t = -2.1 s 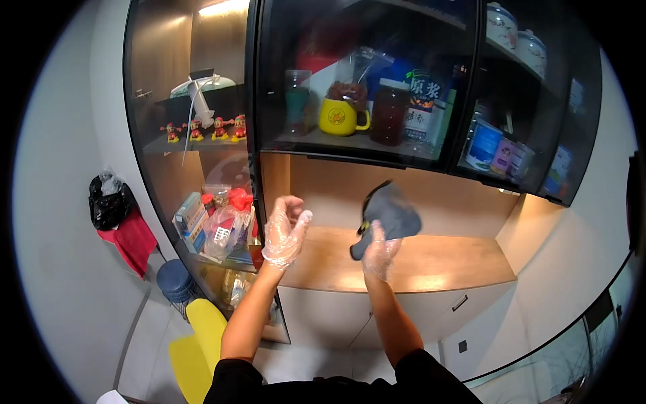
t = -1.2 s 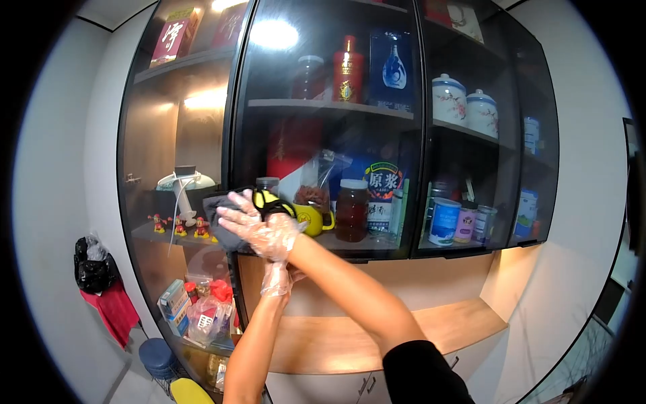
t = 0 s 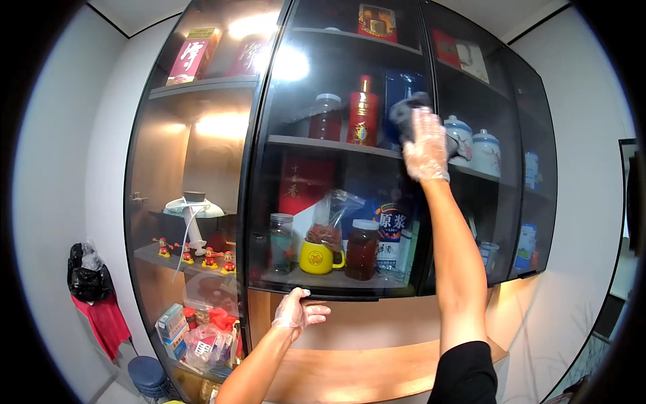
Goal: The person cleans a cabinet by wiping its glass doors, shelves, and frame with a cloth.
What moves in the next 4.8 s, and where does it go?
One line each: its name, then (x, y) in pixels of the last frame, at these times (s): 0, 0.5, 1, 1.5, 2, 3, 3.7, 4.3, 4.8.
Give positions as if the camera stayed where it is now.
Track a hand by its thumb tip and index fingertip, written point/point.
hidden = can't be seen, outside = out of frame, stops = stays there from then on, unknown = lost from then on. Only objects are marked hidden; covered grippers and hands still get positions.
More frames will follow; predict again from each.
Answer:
dark gray and yellow cleaning cloth: (416, 121) (234, 150) (434, 118) (249, 247) (389, 132) (341, 240) (468, 166) (408, 281) (319, 282)
left hand: (304, 292)/(307, 293) (304, 291)/(309, 292) (303, 292)/(308, 295) (302, 289)/(310, 291) (304, 289)/(306, 290) (302, 288)/(312, 289) (329, 315)/(324, 315) (351, 317)/(354, 309) (311, 341)/(311, 338)
right hand: (408, 137)/(417, 110) (228, 182)/(220, 145) (418, 125)/(439, 112) (267, 262)/(240, 244) (368, 135)/(395, 135) (348, 267)/(335, 236) (455, 188)/(469, 169) (419, 294)/(411, 282) (330, 301)/(311, 289)

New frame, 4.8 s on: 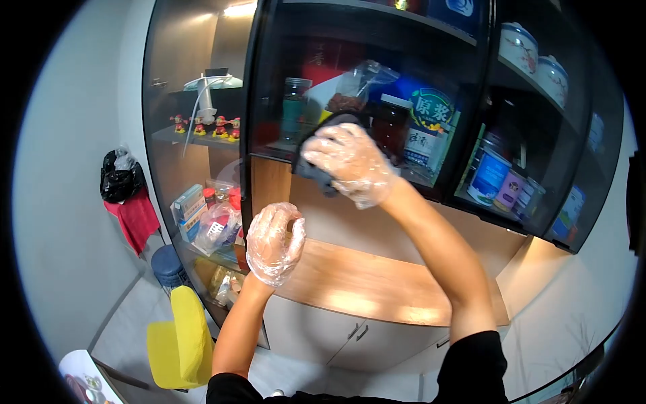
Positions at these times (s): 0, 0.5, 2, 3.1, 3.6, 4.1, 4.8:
dark gray and yellow cleaning cloth: (323, 151) (302, 180) (400, 199) (501, 126) (408, 215) (309, 242) (242, 153)
black-framed glass cabinet door: (373, 45) (373, 45) (373, 45) (385, 47) outside (160, 11) (146, 60)
left hand: (297, 221)/(296, 218) (308, 225)/(307, 222) (310, 207)/(309, 204) (404, 236)/(386, 212) (310, 275)/(259, 233) (115, 249)/(133, 223) (66, 313)/(75, 258)
right hand: (334, 179)/(311, 158) (325, 189)/(326, 187) (419, 206)/(417, 200) (507, 141)/(509, 126) (425, 220)/(416, 205) (333, 237)/(319, 228) (246, 168)/(249, 150)

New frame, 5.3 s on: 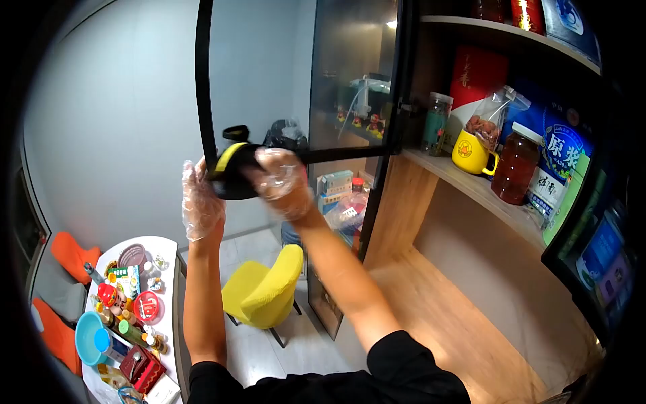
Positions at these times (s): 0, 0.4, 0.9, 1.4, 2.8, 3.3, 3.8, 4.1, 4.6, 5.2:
dark gray and yellow cleaning cloth: (238, 168) (364, 136) (404, 112) (395, 150) (396, 22) outside outside outside (213, 115) outside
black-framed glass cabinet door: (303, 45) (305, 30) (309, 21) (313, 27) outside outside outside outside outside outside
left hand: (185, 166)/(214, 150) (207, 152)/(219, 151) (206, 155)/(214, 161) (207, 155)/(215, 162) (206, 157)/(216, 171) (207, 160)/(216, 164) (205, 158)/(215, 163) (204, 159)/(217, 168) (205, 157)/(218, 161) (206, 161)/(218, 161)
right hand: (252, 172)/(251, 170) (370, 148)/(375, 133) (396, 132)/(409, 113) (390, 171)/(403, 147) (401, 30)/(407, 21) outside outside outside (219, 123)/(191, 102) outside

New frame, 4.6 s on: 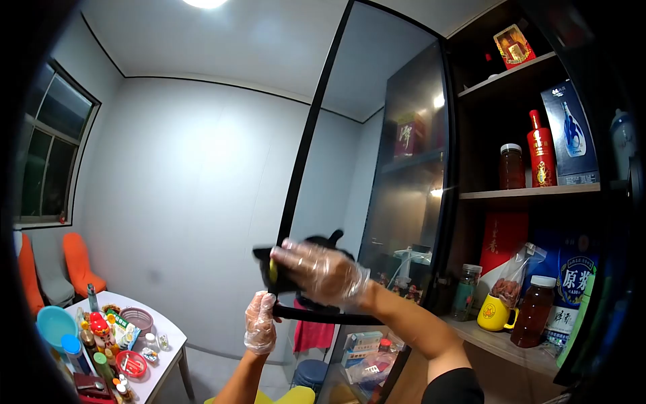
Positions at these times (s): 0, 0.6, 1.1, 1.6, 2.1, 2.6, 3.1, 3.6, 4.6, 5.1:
dark gray and yellow cleaning cloth: (291, 267) (319, 109) (273, 305) (439, 160) (365, 251) (305, 294) (430, 220) (388, 318) hidden hidden
black-framed glass cabinet door: (373, 170) (367, 174) (371, 181) (371, 170) (371, 174) (368, 183) (366, 204) (372, 212) (528, 230) (529, 207)
left hand: (268, 294)/(277, 300) (268, 297)/(277, 300) (228, 310)/(270, 296) (276, 296)/(277, 300) (273, 294)/(274, 301) (268, 295)/(275, 304) (273, 298)/(275, 308) (280, 333)/(280, 334) (529, 393)/(540, 369) (529, 401)/(536, 382)
right hand: (292, 274)/(278, 250) (316, 128)/(317, 105) (279, 319)/(266, 307) (418, 163)/(425, 176) (371, 259)/(369, 241) (315, 290)/(311, 274) (418, 245)/(431, 226) (390, 348)/(397, 319) unknown

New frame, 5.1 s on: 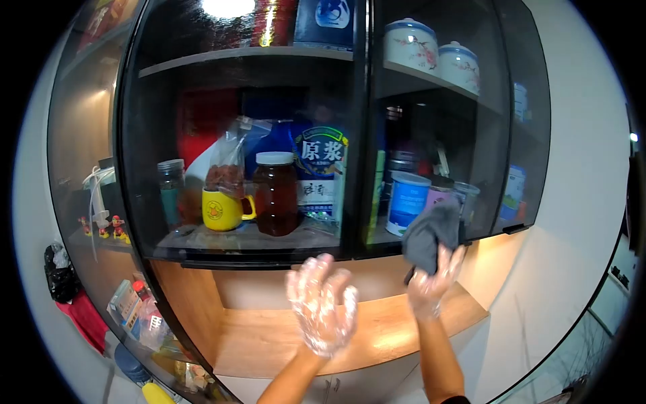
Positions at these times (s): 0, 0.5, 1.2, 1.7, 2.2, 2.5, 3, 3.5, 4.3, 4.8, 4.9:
dark gray and yellow cleaning cloth: (432, 237) (426, 205) (417, 211) (412, 215) (413, 216) (409, 217) (386, 250) (402, 73) (470, 45) (345, 19) (350, 21)
left hand: (350, 291)/(343, 273) (408, 348)/(417, 330) (440, 344)/(448, 329) (457, 337)/(465, 324) (460, 335)/(469, 323) (463, 332)/(472, 322) (470, 333)/(482, 325) (371, 242)/(375, 215) (426, 275)/(430, 251) (434, 263)/(439, 248) (433, 264)/(439, 247)
right hand: (422, 261)/(442, 241) (418, 236)/(432, 209) (417, 245)/(424, 219) (415, 248)/(419, 223) (421, 244)/(422, 220) (417, 250)/(421, 228) (403, 262)/(394, 245) (423, 109)/(416, 79) (462, 71)/(470, 55) (333, 55)/(343, 24) (341, 54)/(348, 23)

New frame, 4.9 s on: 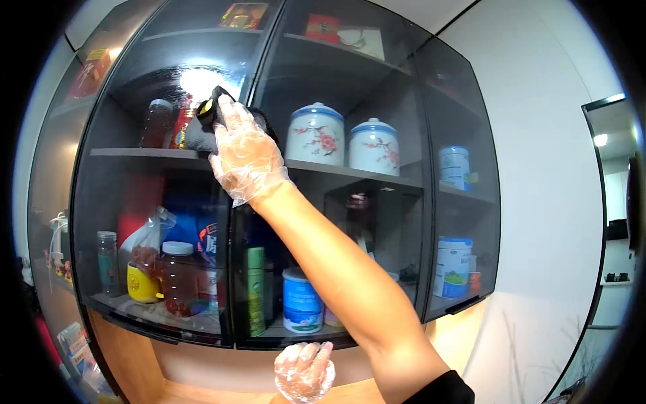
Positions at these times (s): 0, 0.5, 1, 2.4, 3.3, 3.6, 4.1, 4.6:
dark gray and yellow cleaning cloth: (222, 121) (431, 124) (206, 108) (409, 187) (378, 266) (433, 285) (364, 336) (374, 287)
left hand: (327, 361)/(329, 344) (333, 354)/(335, 348) (322, 357)/(325, 347) (326, 358)/(337, 346) (314, 367)/(311, 346) (316, 366)/(312, 346) outside/(291, 395) (266, 383)/(243, 355)
right hand: (213, 155)/(221, 123) (424, 133)/(436, 132) (194, 142)/(199, 113) (410, 214)/(415, 192) (396, 287)/(393, 273) (432, 306)/(436, 290) (371, 341)/(368, 336) (369, 310)/(382, 284)

